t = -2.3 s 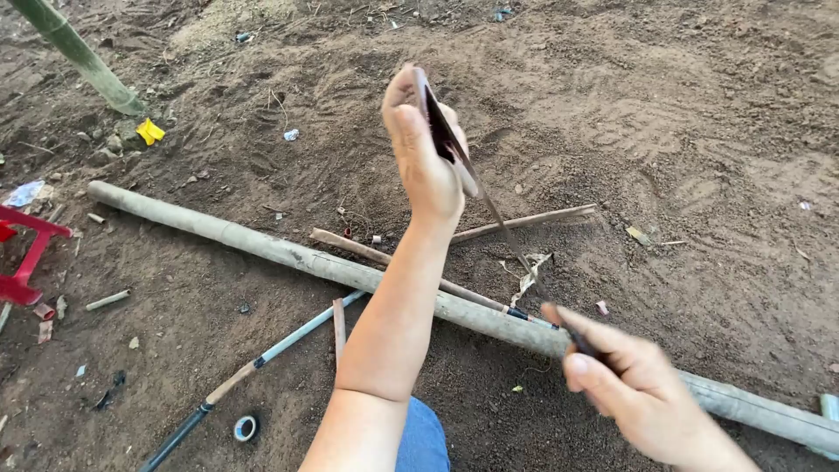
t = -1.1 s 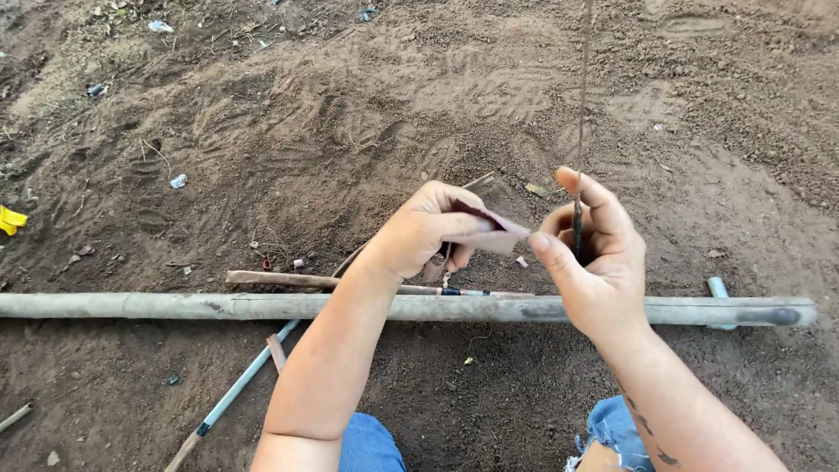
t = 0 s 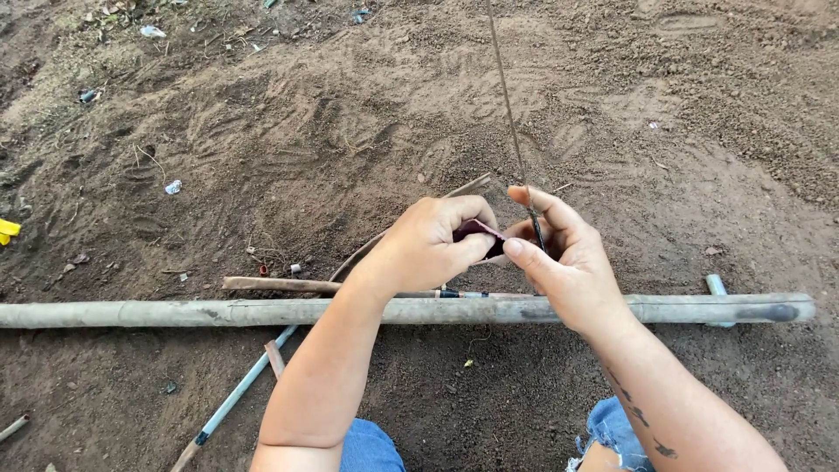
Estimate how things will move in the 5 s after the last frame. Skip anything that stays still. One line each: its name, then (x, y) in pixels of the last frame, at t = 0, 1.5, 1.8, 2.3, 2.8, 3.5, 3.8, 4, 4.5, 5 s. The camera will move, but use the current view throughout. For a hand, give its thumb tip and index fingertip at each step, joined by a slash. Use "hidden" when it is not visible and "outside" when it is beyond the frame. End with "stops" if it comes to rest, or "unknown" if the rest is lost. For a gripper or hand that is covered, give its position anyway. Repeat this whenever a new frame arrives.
saw blade with black taped handle: (516, 138) (595, 132) (578, 139) (582, 139) (615, 133) (567, 152) (479, 161) (470, 162) (452, 162) (425, 160)
folded maroon sandpaper: (480, 239) (526, 205) (517, 206) (506, 212) (512, 206) (418, 147) (416, 148) (412, 155) (399, 160) (361, 154)
left hand: (478, 243)/(497, 241) (518, 229)/(522, 171) (539, 236)/(545, 181) (525, 238)/(507, 216) (522, 222)/(512, 210) (391, 125)/(421, 115) (397, 144)/(404, 125) (397, 146)/(411, 160) (412, 158)/(412, 177) (392, 149)/(391, 187)
right hand: (511, 244)/(514, 192) (555, 210)/(564, 172) (542, 221)/(553, 182) (533, 226)/(553, 179) (536, 238)/(570, 181) (572, 255)/(533, 200) (515, 280)/(503, 215) (508, 277)/(506, 204) (505, 279)/(499, 207) (494, 288)/(486, 218)

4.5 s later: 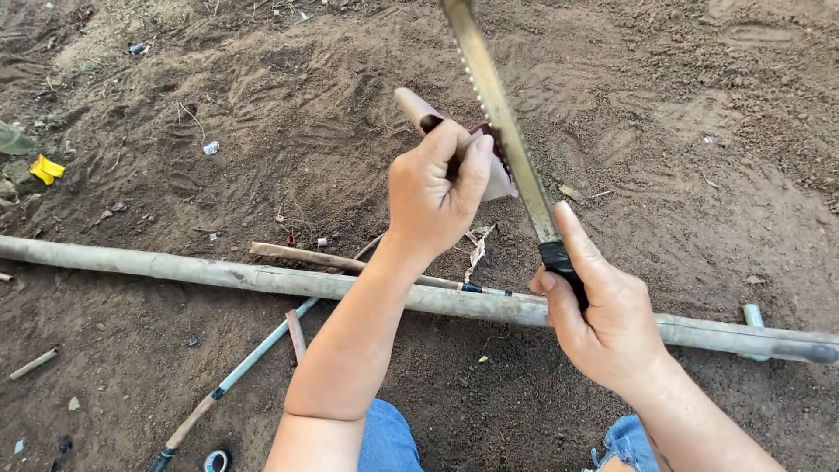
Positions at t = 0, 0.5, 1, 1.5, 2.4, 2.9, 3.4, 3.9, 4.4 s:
saw blade with black taped handle: (515, 155) (487, 149) (482, 149) (486, 148) (464, 158) (454, 156) (448, 160) (435, 163) (428, 160)
folded maroon sandpaper: (465, 147) (428, 136) (422, 133) (440, 149) (396, 125) (374, 122) (373, 125) (366, 127) (357, 119)
left hand: (479, 146)/(476, 166) (461, 135)/(454, 174) (461, 154)/(455, 183) (463, 166)/(465, 199) (434, 137)/(429, 172) (399, 114)/(382, 153) (390, 117)/(388, 159) (383, 116)/(384, 163) (373, 145)/(388, 166)
right hand: (554, 283)/(561, 207) (540, 290)/(545, 218) (532, 288)/(536, 219) (531, 289)/(537, 218) (527, 294)/(527, 231) (520, 305)/(518, 236) (515, 306)/(514, 239) (512, 312)/(511, 246) (511, 313)/(509, 249)

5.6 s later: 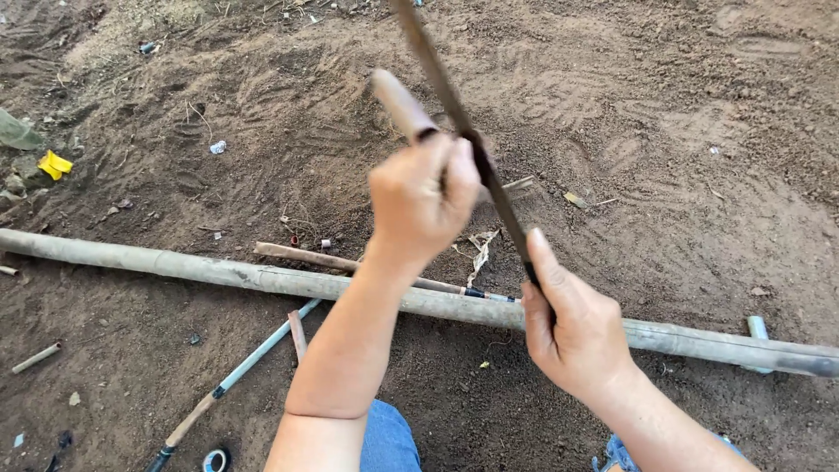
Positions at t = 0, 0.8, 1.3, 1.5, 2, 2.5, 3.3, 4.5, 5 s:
saw blade with black taped handle: (480, 157) (470, 157) (489, 157) (501, 155) (474, 152) (436, 163) (567, 153) (646, 160) (624, 161)
folded maroon sandpaper: (426, 131) (409, 127) (435, 139) (458, 151) (426, 133) (377, 117) (484, 174) (556, 218) (468, 154)
left hand: (460, 141)/(466, 170) (435, 135)/(443, 158) (470, 151)/(473, 183) (492, 165)/(484, 201) (469, 165)/(459, 197) (405, 125)/(410, 168) (475, 146)/(487, 193) (575, 261)/(608, 228) (450, 152)/(467, 119)
right hand: (535, 289)/(538, 230) (534, 294)/(532, 235) (541, 292)/(545, 229) (544, 286)/(554, 222) (537, 293)/(536, 235) (528, 298)/(514, 242) (561, 285)/(597, 210) (597, 247)/(655, 170) (573, 279)/(623, 189)

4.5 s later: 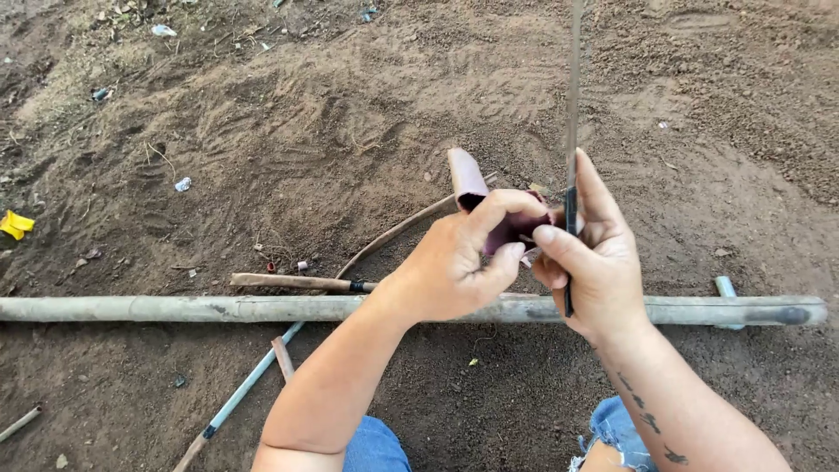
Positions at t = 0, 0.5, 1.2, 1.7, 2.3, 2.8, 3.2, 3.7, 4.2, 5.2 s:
saw blade with black taped handle: (573, 144) (549, 148) (443, 151) (424, 156) (436, 154) (521, 135) (529, 143) (490, 127) (469, 134) (441, 160)
folded maroon sandpaper: (498, 210) (402, 160) (369, 163) (345, 157) (392, 168) (407, 166) (400, 147) (335, 147) (351, 163) (377, 152)
left hand: (517, 248)/(541, 212) (384, 160)/(397, 127) (375, 150)/(377, 172) (388, 180)/(389, 173) (398, 166)/(395, 142) (403, 164)/(405, 138) (405, 160)/(391, 138) (326, 143)/(338, 153) (352, 142)/(327, 113) (413, 149)/(390, 180)
right hand: (541, 232)/(584, 153) (522, 265)/(554, 174) (495, 297)/(495, 239) (492, 286)/(485, 228) (491, 284)/(493, 218) (530, 276)/(515, 252) (535, 268)/(525, 232) (516, 266)/(501, 252) (510, 277)/(495, 242) (514, 297)/(508, 239)

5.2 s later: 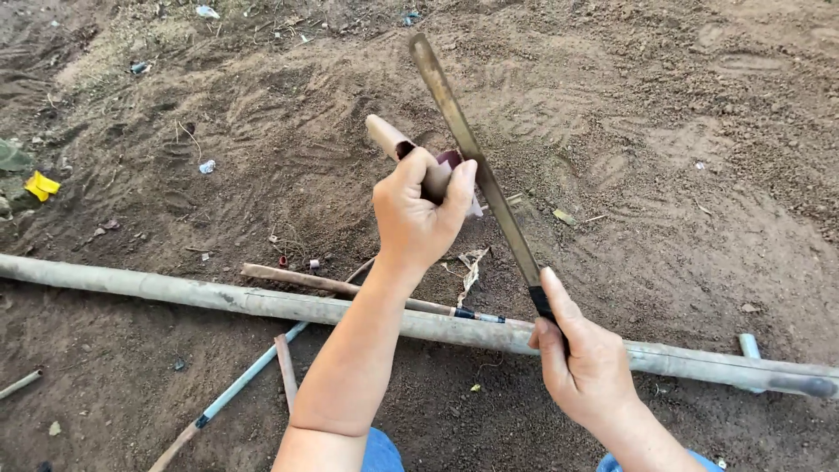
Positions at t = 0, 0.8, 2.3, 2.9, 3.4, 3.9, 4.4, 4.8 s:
saw blade with black taped handle: (486, 180) (465, 184) (480, 194) (487, 166) (482, 178) (489, 154) (487, 158) (476, 161)
folded maroon sandpaper: (430, 168) (402, 156) (429, 168) (455, 182) (433, 172) (458, 184) (451, 185) (443, 182)
left hand: (466, 169)/(439, 198) (433, 161)/(433, 170) (472, 173)/(470, 200) (496, 189)/(488, 217) (482, 182)/(479, 214) (501, 199)/(492, 226) (488, 192)/(480, 219) (486, 192)/(474, 223)

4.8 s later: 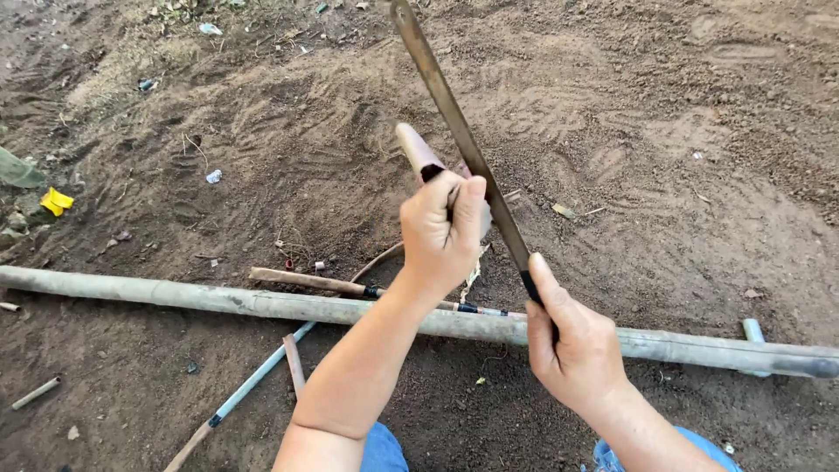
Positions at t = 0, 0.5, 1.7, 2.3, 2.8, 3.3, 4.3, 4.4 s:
saw blade with black taped handle: (472, 157) (487, 158) (481, 159) (510, 167) (508, 165) (522, 165) (509, 169) (510, 171)
folded maroon sandpaper: (439, 177) (450, 177) (439, 173) (433, 172) (454, 180) (477, 190) (454, 186) (455, 185)
left hand: (481, 185)/(470, 216) (495, 190)/(486, 219) (473, 178)/(469, 210) (428, 158)/(440, 186) (482, 185)/(473, 209) (520, 203)/(507, 225) (471, 179)/(459, 216) (453, 172)/(464, 215)
right hand: (538, 309)/(535, 257) (546, 311)/(547, 259) (539, 313)/(543, 262) (543, 332)/(564, 283) (545, 326)/(562, 269) (553, 318)/(570, 261) (547, 323)/(566, 273) (546, 324)/(566, 273)

